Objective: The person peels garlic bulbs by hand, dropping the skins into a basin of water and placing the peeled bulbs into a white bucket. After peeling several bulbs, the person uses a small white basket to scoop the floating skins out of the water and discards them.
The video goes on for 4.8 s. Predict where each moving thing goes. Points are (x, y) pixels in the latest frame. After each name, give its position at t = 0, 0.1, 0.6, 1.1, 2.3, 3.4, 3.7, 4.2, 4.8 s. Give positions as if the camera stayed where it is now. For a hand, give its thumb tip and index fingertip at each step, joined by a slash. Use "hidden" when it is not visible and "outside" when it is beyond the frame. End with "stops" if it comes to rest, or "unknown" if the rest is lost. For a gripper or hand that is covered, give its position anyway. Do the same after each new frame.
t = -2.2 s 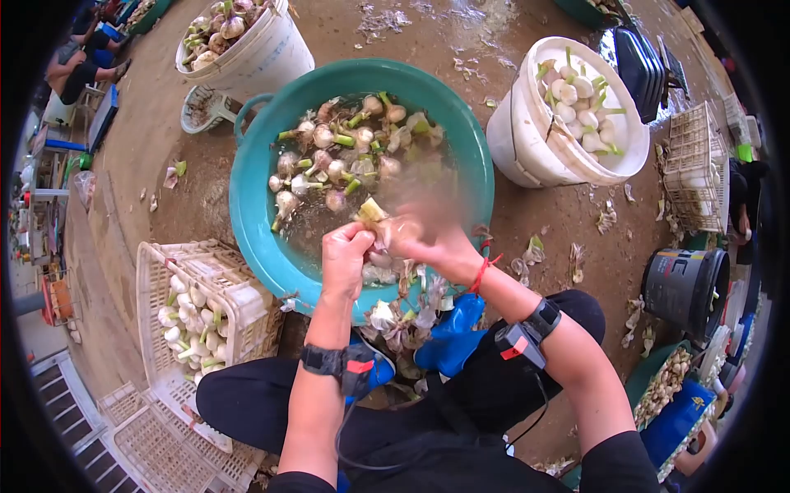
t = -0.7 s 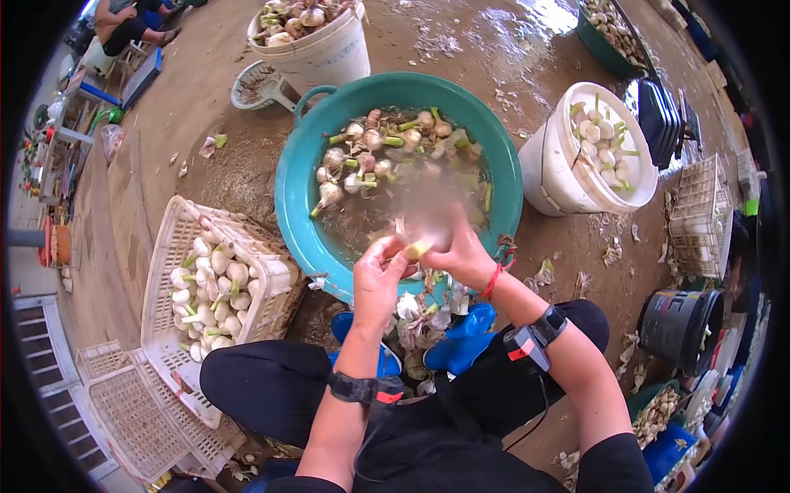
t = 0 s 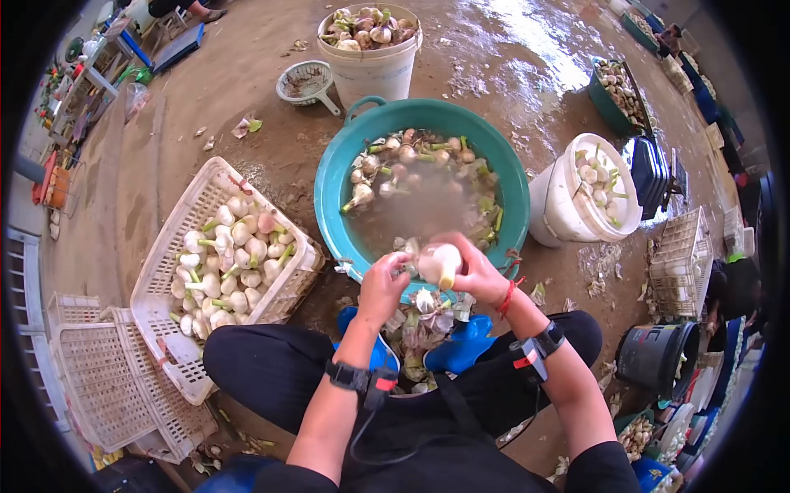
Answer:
large garlic bulb with pale stem: (439, 261) (439, 270) (462, 245) (313, 221) hidden hidden hidden hidden hidden
large garlic bulb with green stem: (362, 194) (362, 194) (362, 194) (362, 194) (425, 233) (326, 233) hidden hidden hidden
small white garlic bulb: hidden hidden hidden hidden hidden hidden (430, 196) (583, 151) hidden
pinkish garlic bulb: hidden hidden hidden hidden hidden (399, 178) (399, 178) (393, 178) (458, 213)
left hand: (408, 270)/(409, 260) (417, 273)/(417, 260) (438, 299)/(439, 297) (393, 252)/(387, 234) (417, 215)/(418, 212) (417, 228)/(409, 220) (428, 196)/(422, 193) (402, 186)/(399, 172) (446, 206)/(447, 203)
right hand: (444, 284)/(436, 241) (435, 293)/(429, 250) (475, 233)/(453, 230) (351, 203)/(341, 207) (439, 215)/(422, 215) (375, 188)/(358, 187) (436, 204)/(448, 188) (577, 157)/(564, 144) (452, 224)/(458, 198)

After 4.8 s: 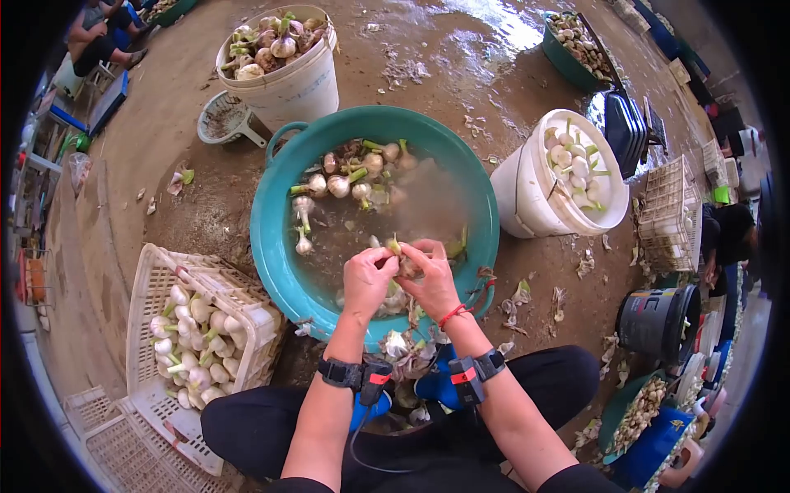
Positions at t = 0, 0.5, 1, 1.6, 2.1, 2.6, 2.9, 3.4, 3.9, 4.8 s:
pinkish garlic bulb: (406, 263) (414, 285) (413, 275) (416, 281) (415, 279) hidden hidden hidden hidden hidden
garlic bulb with green stem: hidden (401, 248) (401, 248) (401, 248) (401, 248) (403, 236) (425, 257) (426, 277) (421, 292) (304, 268)
left hand: (391, 256)/(392, 250) (401, 280)/(403, 280) (402, 277)/(400, 262) (392, 283)/(390, 277) (395, 270)/(398, 273) (407, 239)/(405, 229) (411, 252)/(412, 247) (412, 263)/(410, 263) (390, 259)/(392, 256) (370, 296)/(359, 288)
right hand: (402, 277)/(403, 246) (421, 279)/(405, 265) (413, 287)/(411, 260) (419, 294)/(413, 262) (428, 286)/(418, 265) (478, 225)/(484, 207) (414, 272)/(419, 239) (429, 270)/(415, 260) (422, 292)/(413, 270) (326, 257)/(306, 245)

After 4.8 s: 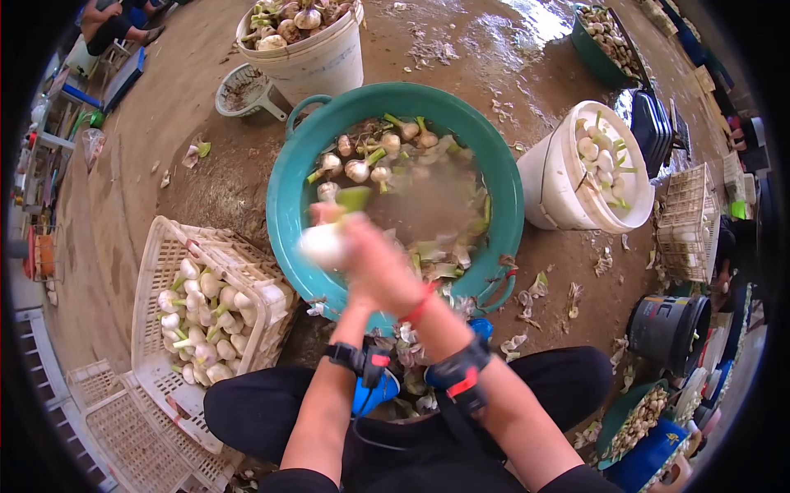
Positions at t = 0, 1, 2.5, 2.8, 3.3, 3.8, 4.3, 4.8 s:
small garlic bulb with pale stem: hidden (410, 256) (432, 273) (430, 272) (434, 279) (429, 279) (431, 282) hidden
garlic bulb with long green stem: (327, 191) (327, 191) (327, 191) (327, 191) (327, 191) (327, 191) (327, 191) (358, 221)
left hand: (388, 278)/(377, 269) (397, 256)/(401, 258) (413, 275)/(408, 272) (418, 277)/(418, 263) (418, 270)/(419, 268) (418, 281)/(416, 272) (411, 262)/(415, 266) (356, 216)/(354, 213)
right hand: (348, 234)/(326, 221) (418, 273)/(415, 246) (433, 287)/(430, 263) (436, 287)/(428, 258) (457, 280)/(438, 266) (448, 271)/(435, 261) (442, 273)/(434, 268) (543, 193)/(528, 191)

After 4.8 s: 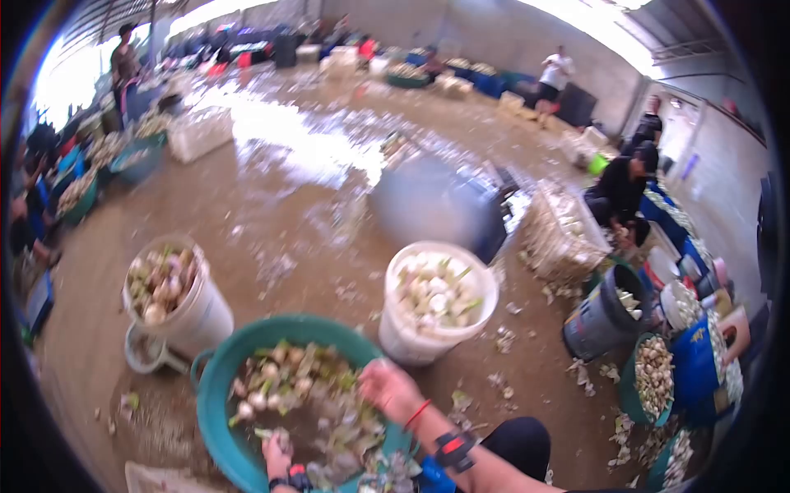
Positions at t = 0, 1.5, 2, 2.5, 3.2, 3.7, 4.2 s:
garlic bulb with long green stem: (279, 439) outside outside outside outside outside outside
left hand: (279, 434)/(276, 432) (358, 439)/(368, 434) outside outside outside outside outside
right hand: (380, 366)/(369, 371) outside outside/(359, 490) outside/(351, 489) outside/(351, 491) (367, 488)/outside outside/(353, 491)

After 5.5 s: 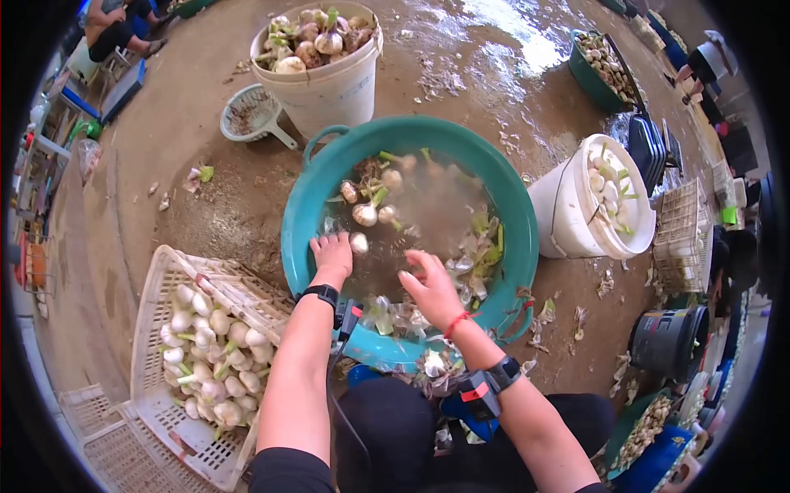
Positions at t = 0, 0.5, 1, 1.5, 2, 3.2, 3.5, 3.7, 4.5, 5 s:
garlic bulb with green stem: hidden (432, 268) (432, 284) (430, 317) (462, 292) hidden hidden hidden hidden hidden
white garlic bulb with thick green stem: (364, 214) (364, 214) (364, 214) (364, 214) (364, 214) (428, 291) (434, 304) (436, 309) (445, 307) (212, 349)
left hand: (345, 240)/(343, 233) (413, 267)/(420, 265) (418, 280)/(420, 277) (419, 290)/(419, 287) (430, 344)/(437, 327) (409, 279)/(417, 280) (417, 296)/(422, 294) (431, 298)/(432, 291) (422, 303)/(422, 293) (403, 231)/(379, 213)
right hand: (401, 275)/(408, 254) (417, 288)/(430, 255) (449, 281)/(422, 283) (432, 322)/(427, 295) (481, 277)/(464, 273) (431, 304)/(428, 279) (432, 313)/(437, 290) (447, 311)/(435, 296) (463, 294)/(444, 281) (352, 273)/(344, 252)

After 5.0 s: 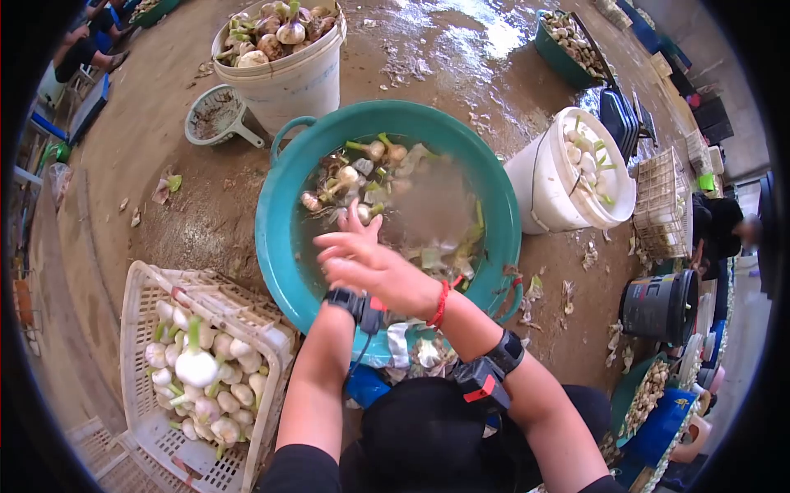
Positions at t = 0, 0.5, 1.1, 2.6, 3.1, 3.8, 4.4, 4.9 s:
small garlic bulb with green stem: (360, 212) (422, 261) (427, 289) (482, 240) hidden hidden hidden hidden
garlic bulb with yellowish stem: (310, 201) (310, 201) (310, 201) (310, 201) (388, 231) (461, 292) (457, 306) (450, 312)
left hand: (380, 220)/(353, 203) (416, 254)/(417, 249) (420, 283)/(411, 284) (424, 284)/(424, 271) (370, 232)/(378, 231) (410, 266)/(416, 264) (426, 292)/(425, 286) (388, 278)/(390, 277)
right hand: (332, 265)/(321, 244) (413, 277)/(422, 244) (423, 301)/(424, 268) (512, 224)/(478, 213) (410, 266)/(425, 233) (421, 288)/(420, 262) (443, 274)/(423, 285) (433, 306)/(430, 284)

